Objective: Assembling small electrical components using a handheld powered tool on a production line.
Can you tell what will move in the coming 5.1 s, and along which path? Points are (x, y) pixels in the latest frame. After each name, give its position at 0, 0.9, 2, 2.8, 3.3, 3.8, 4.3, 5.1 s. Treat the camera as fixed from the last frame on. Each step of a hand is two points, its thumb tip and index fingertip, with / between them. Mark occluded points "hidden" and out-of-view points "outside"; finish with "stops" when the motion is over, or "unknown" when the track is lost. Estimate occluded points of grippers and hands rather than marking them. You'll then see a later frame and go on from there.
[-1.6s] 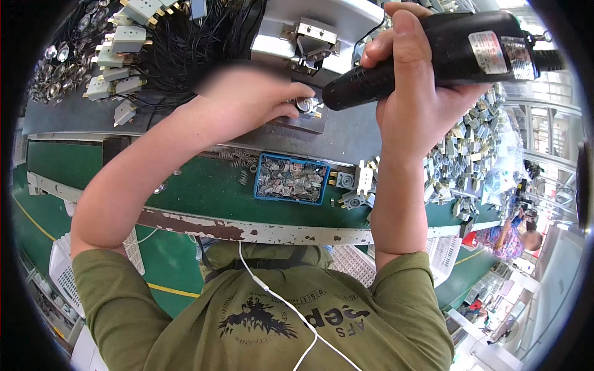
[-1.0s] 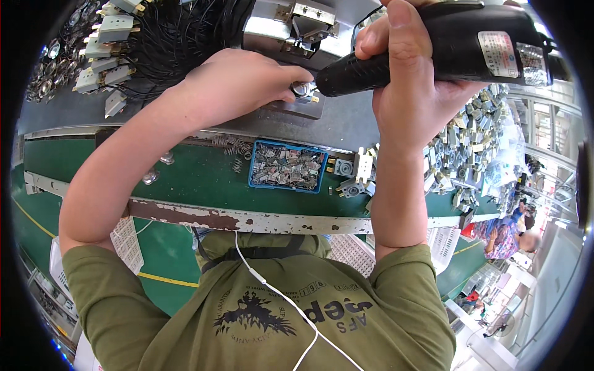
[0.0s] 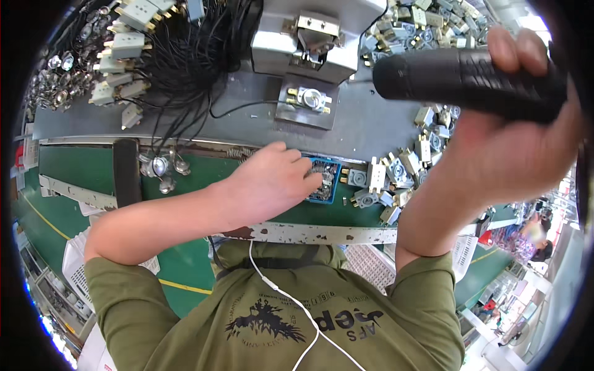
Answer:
black electric screwdriver: (473, 82) outside outside (462, 50) (390, 21) (332, 29) (360, 22) (365, 21)
left hand: (296, 187)/(296, 184) (298, 190)/(306, 184) (303, 186)/(309, 179) (292, 109)/(287, 102) (284, 109)/(285, 102) (288, 108)/(287, 101) (292, 108)/(283, 93) (294, 108)/(284, 89)
right hand: outside outside outside outside (312, 0)/outside outside outside outside

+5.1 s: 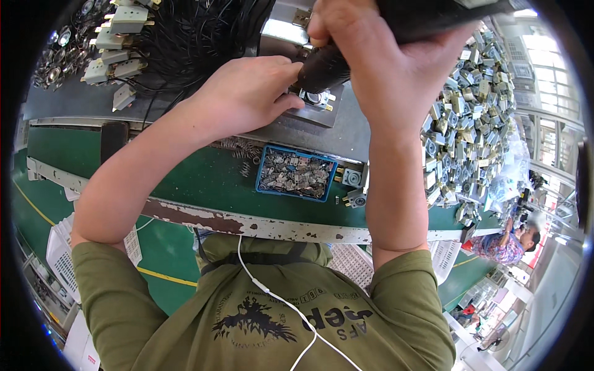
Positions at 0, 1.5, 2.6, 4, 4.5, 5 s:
black electric screwdriver: (394, 26) (446, 32) stops
grey thermostat with metal disc and black lead: (316, 97) outside hidden hidden hidden hidden
grey thermostat body: hidden hidden (377, 98) (309, 93) stops
metal sensor disc with black lead: hidden hidden hidden hidden (173, 152) (244, 178)
right hand: outside (398, 145)/(423, 144) (376, 108)/(384, 86) (323, 107)/(313, 87) (189, 135)/(192, 129) (239, 122)/(224, 120)

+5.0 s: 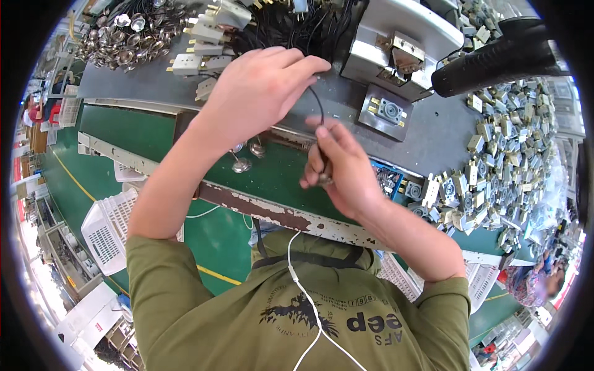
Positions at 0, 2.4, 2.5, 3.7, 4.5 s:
metal sensor disc with black lead: (324, 176) (398, 156) (397, 155) (408, 109) (379, 158)
left hand: (308, 84)/(313, 71) (349, 142)/(364, 132) (349, 142)/(363, 132) (364, 137)/(372, 126) (360, 156)/(350, 141)
right hand: (323, 127)/(307, 123) (404, 153)/(380, 139) (403, 152)/(379, 139) (427, 115)/(410, 93) (383, 168)/(374, 140)

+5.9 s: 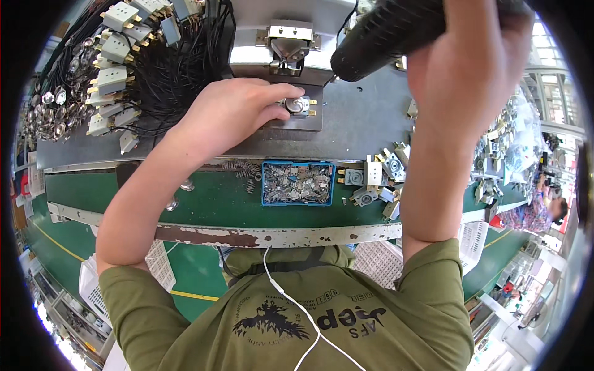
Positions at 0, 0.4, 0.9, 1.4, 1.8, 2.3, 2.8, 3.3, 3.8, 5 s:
black electric screwdriver: (408, 28) (427, 17) outside outside (302, 6) (302, 3) (426, 15) (415, 22) (408, 26) (335, 67)
right hand: (474, 0)/outside outside outside outside unknown

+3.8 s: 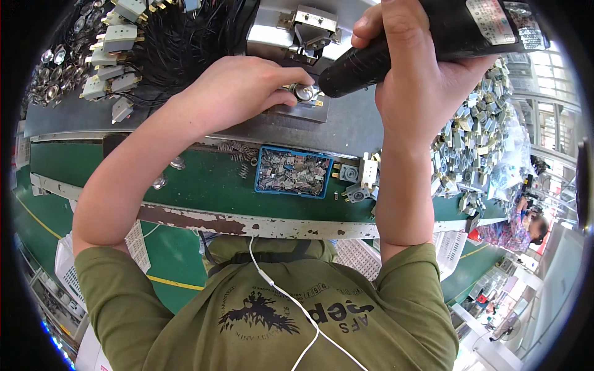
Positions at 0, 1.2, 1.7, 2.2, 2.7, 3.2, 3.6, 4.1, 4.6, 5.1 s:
black electric screwdriver: (432, 37) (355, 60) (421, 73) (455, 24) (445, 11) (440, 9) (455, 49) (397, 28) (379, 22) (327, 35)
left hand: (291, 101)/(302, 82) (286, 99)/(294, 80) (275, 179)/(281, 172) (293, 182)/(301, 176) (293, 180)/(297, 174) (282, 116)/(289, 111) (287, 100)/(284, 95) (275, 102)/(280, 93) (279, 102)/(282, 94) (283, 100)/(277, 83)
right hand: outside outside (470, 36)/(473, 31) outside outside outside outside outside outside outside

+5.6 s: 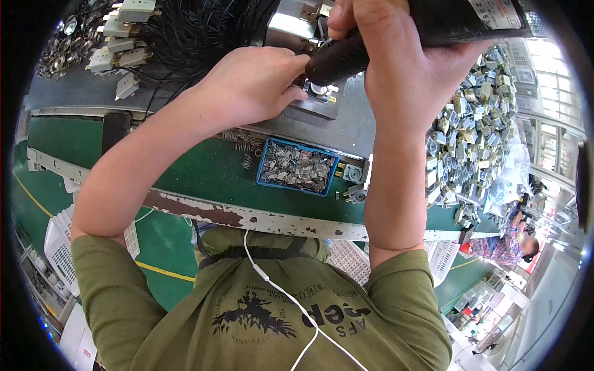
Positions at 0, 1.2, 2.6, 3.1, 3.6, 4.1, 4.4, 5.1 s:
black electric screwdriver: (413, 26) (466, 34) (419, 37) stops
grey thermostat body: (321, 91) (314, 104) (101, 11) stops
metal sensor disc with black lead: (318, 88) (310, 101) hidden hidden hidden hidden hidden hidden
grey thermostat body: hidden hidden hidden (396, 56) (388, 110) (364, 102) (330, 91) (317, 85)
left hand: (298, 95)/(292, 76) (291, 107)/(312, 89) (249, 156)/(251, 150) (246, 156)/(248, 150) (244, 159)/(248, 152) (246, 155)/(255, 142) (199, 89)/(206, 74) (181, 134)/(183, 127)
right hand: outside outside/(494, 2) (426, 126)/(442, 99) (401, 65)/(400, 45) (398, 110)/(402, 85) (352, 127)/(373, 85) (335, 108)/(332, 76) (199, 124)/(201, 105)

